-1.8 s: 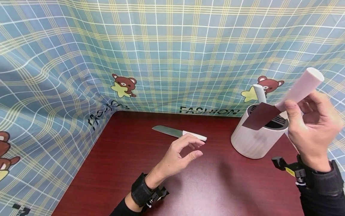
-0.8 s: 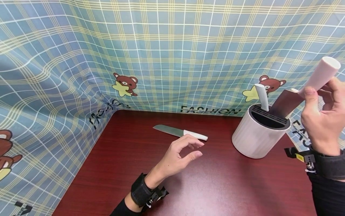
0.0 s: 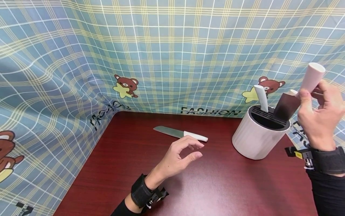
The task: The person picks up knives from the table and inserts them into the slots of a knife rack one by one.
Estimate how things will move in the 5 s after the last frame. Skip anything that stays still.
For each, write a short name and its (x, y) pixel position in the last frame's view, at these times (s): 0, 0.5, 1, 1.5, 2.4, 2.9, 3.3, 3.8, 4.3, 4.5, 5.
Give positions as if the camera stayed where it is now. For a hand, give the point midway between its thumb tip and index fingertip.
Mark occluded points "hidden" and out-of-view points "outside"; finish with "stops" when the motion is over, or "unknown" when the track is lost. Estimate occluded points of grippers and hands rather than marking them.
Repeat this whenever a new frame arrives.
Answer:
pink-handled cleaver: (300, 94) (301, 92) (299, 93) (296, 97) (294, 104) (292, 106) (290, 108) (289, 110) (287, 112) (286, 114) (285, 115)
right hand: (310, 83) (310, 82) (307, 83) (304, 87) (300, 96) (299, 98) (296, 101) (295, 104) (293, 107) (292, 109) (289, 110)

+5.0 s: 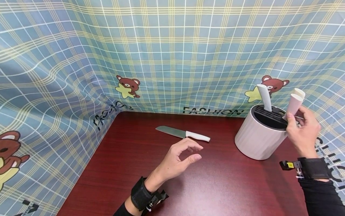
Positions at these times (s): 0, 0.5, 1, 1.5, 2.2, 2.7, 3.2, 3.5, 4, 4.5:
left hand: (202, 154) (203, 155) (203, 156) (204, 156) (207, 158) (209, 159) (210, 160) (210, 158) (205, 150) (202, 147)
right hand: (293, 109) (292, 110) (300, 110) (297, 108) (262, 119) (241, 134) (217, 148) (212, 154) (208, 159) (205, 161)

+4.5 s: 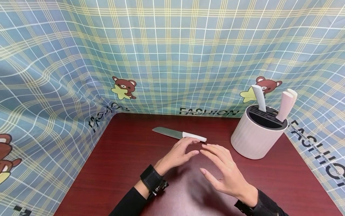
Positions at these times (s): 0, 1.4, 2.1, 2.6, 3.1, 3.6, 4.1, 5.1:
left hand: (199, 147) (198, 141) (197, 140) stops
right hand: (202, 161) (197, 170) (197, 172) (197, 173) (196, 174) (196, 176) (197, 175) (198, 173)

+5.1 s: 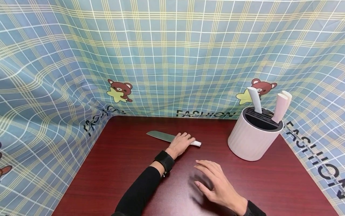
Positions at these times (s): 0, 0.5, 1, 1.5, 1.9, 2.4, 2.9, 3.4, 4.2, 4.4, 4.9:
white-handled santoku knife: (175, 139) (174, 138) (174, 136) (174, 134) (173, 131) (174, 129) (175, 127) (176, 127) (179, 127) (179, 128) (183, 129)
left hand: (192, 142) (191, 140) (190, 136) (188, 134) (186, 130) (187, 125) (189, 122) (190, 121) (191, 121) stops
right hand: (195, 176) (196, 174) (197, 173) (198, 172) (199, 172) (200, 171) (202, 168) (204, 164) (209, 157) (210, 155) (210, 151)

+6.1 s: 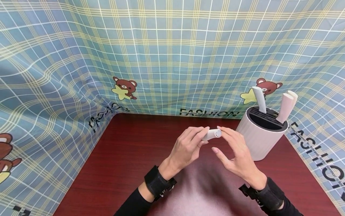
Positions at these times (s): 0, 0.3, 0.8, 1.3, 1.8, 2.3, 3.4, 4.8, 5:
white-handled santoku knife: (202, 137) (205, 140) (207, 144) (208, 148) (209, 151) (210, 155) (212, 154) (252, 115) (258, 109)
left hand: (208, 135) (212, 139) (214, 142) (213, 146) (214, 149) (212, 151) (211, 154) (216, 164) (216, 164)
right hand: (217, 142) (216, 142) (215, 143) (214, 146) (215, 150) (216, 154) (222, 150) (267, 104) (276, 97)

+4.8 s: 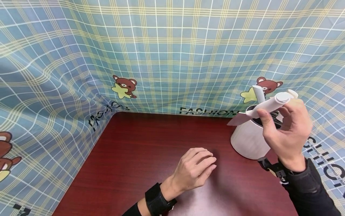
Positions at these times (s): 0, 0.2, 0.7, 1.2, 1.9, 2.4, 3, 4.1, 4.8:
white-handled santoku knife: (252, 114) (259, 108) (271, 101) (281, 98) (282, 96) (283, 93) (272, 97) (263, 108) (261, 110)
left hand: (216, 163) (216, 163) (216, 166) (216, 169) (215, 173) (213, 173) unknown
right hand: (268, 103) (277, 96) (288, 88) (298, 83) (300, 80) (300, 75) (283, 81) (273, 96) (270, 98)

